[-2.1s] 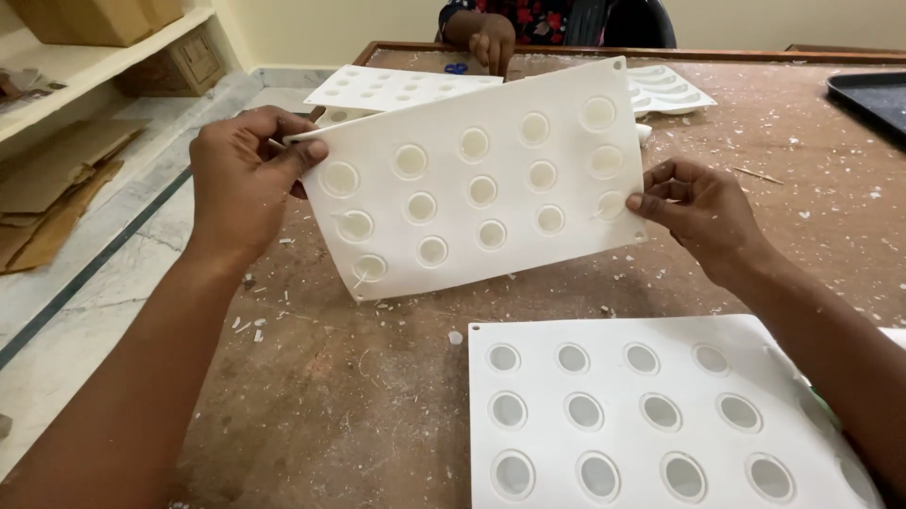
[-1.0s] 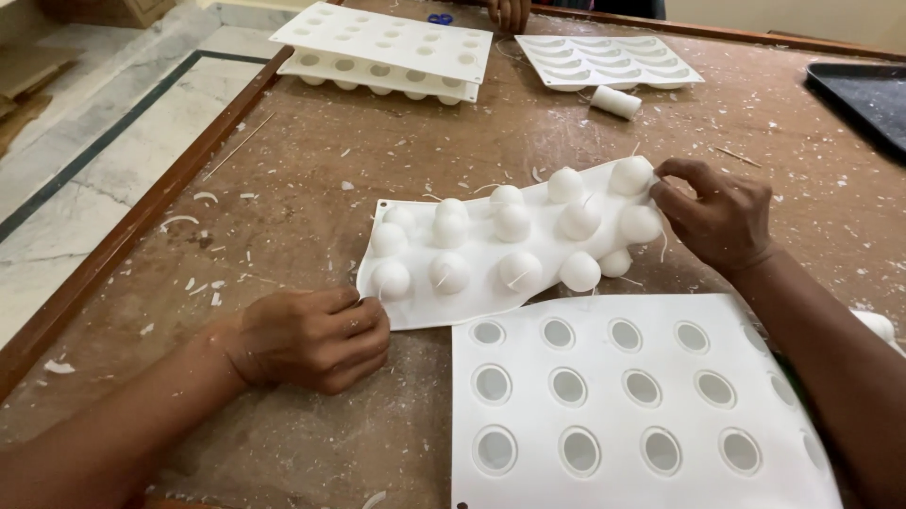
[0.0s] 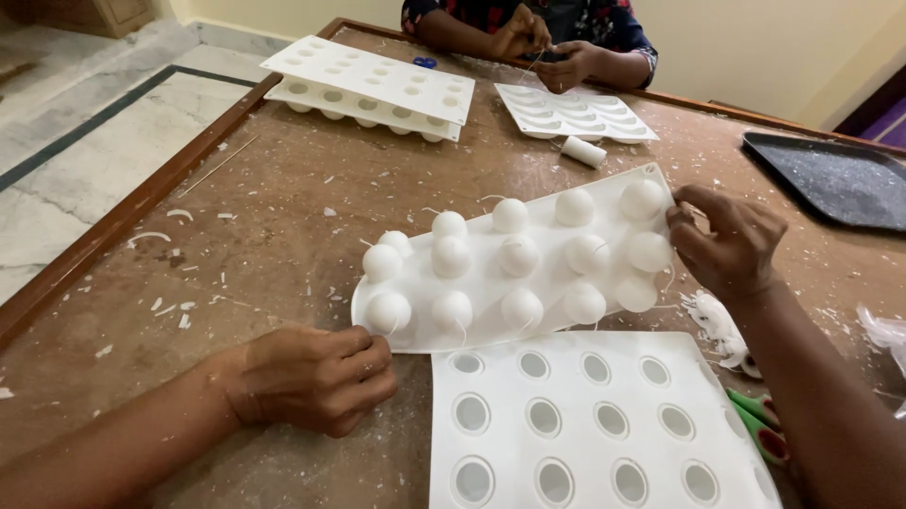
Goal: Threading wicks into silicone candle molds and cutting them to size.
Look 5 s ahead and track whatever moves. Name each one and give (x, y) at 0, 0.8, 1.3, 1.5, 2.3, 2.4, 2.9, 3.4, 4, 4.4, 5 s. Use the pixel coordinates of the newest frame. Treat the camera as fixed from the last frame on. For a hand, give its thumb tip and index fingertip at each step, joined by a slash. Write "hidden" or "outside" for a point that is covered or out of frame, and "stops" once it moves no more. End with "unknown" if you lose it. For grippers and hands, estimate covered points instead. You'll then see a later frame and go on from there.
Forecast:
white silicone mold with wicks: (517, 266) (527, 236) (230, 234) (214, 280) (317, 217) stops
empty white silicone mold: (609, 421) (609, 421) (609, 421) (609, 421) (566, 421) (578, 422) (433, 333) stops
long metal needle: hidden hidden hidden hidden hidden (759, 282) (750, 310) (697, 358) (618, 346) (622, 375) (628, 353)
left hand: (370, 392)/(368, 367) (303, 283)/(287, 302) outside outside (434, 367)/(399, 346) (463, 351)/(439, 312) (514, 278)/(505, 256) (656, 367)/(648, 338) (618, 349)/(618, 343) (630, 360)/(624, 358) (635, 357)/(637, 355)
right hand: (669, 208)/(685, 229) (638, 146)/(650, 153) (332, 150)/(335, 147) (286, 147)/(287, 149) (721, 303)/(691, 286) (763, 301)/(741, 289) (741, 336)/(735, 319) (719, 370)/(725, 364) (650, 361)/(640, 368) (631, 394)/(625, 393) (782, 396)/(804, 409)

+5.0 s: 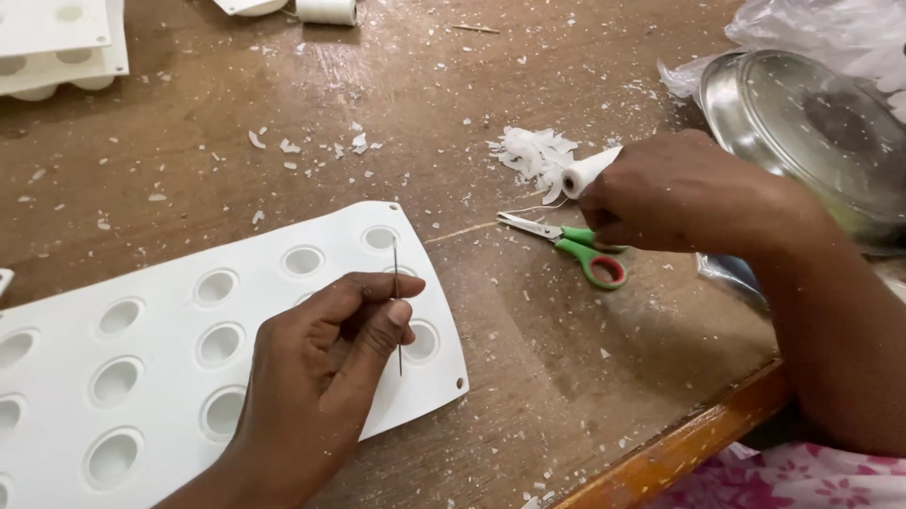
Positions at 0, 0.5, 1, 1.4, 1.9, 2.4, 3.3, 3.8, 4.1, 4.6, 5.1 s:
green-handled scissors: (566, 239) (576, 243) (633, 225) (611, 53) (481, 175) (449, 216) (469, 179) (480, 167) (543, 97) (534, 254) (540, 309)
piece of white wick thread: (527, 208) (527, 208) (530, 214) (512, 216) (451, 132) (430, 96) (427, 105) (430, 107) (431, 107) (441, 99) (379, 171)
white thread spool: (592, 173) (592, 173) (592, 173) (592, 173) (582, 179) (572, 186) hidden hidden (536, 188) stops
left hand: (401, 311)/(417, 293) (485, 165)/(499, 172) (516, 216)/(504, 210) (486, 201)/(481, 211) (445, 122)/(434, 141) (413, 89)/(410, 102) (416, 97)/(417, 106) (416, 103)/(419, 107) (416, 105)/(419, 112) (430, 96)/(422, 110) (360, 183)/(344, 198)
right hand: (609, 232)/(632, 235) (609, 249)/(619, 242) (676, 235)/(640, 211) (639, 70)/(612, 58) (576, 150)/(508, 205) (505, 193)/(466, 252) (517, 169)/(489, 199) (533, 154)/(499, 189) (601, 91)/(553, 122) (577, 245)/(570, 244) (583, 227)/(568, 247)

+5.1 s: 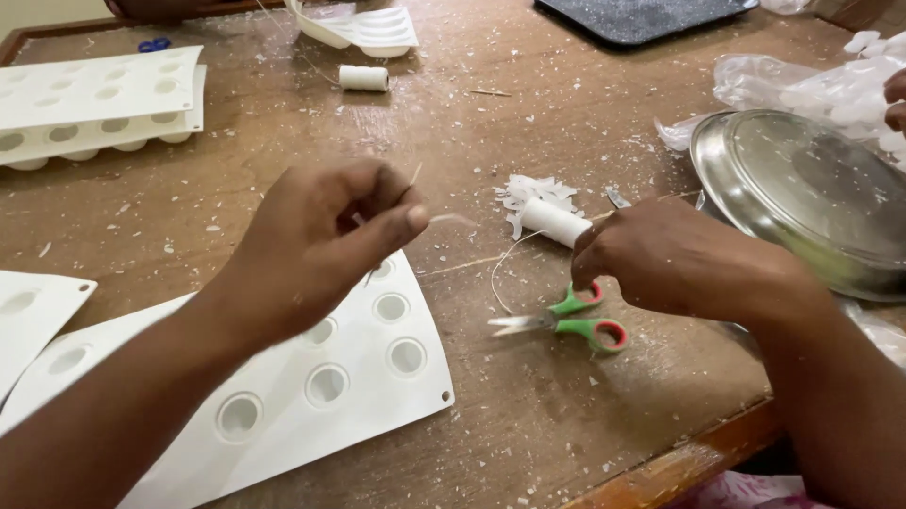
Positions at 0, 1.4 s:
piece of white wick thread: (436, 216) (369, 430)
left hand: (422, 225)/(406, 237) (325, 441)/(334, 415)
right hand: (604, 272)/(592, 290) (395, 424)/(397, 437)

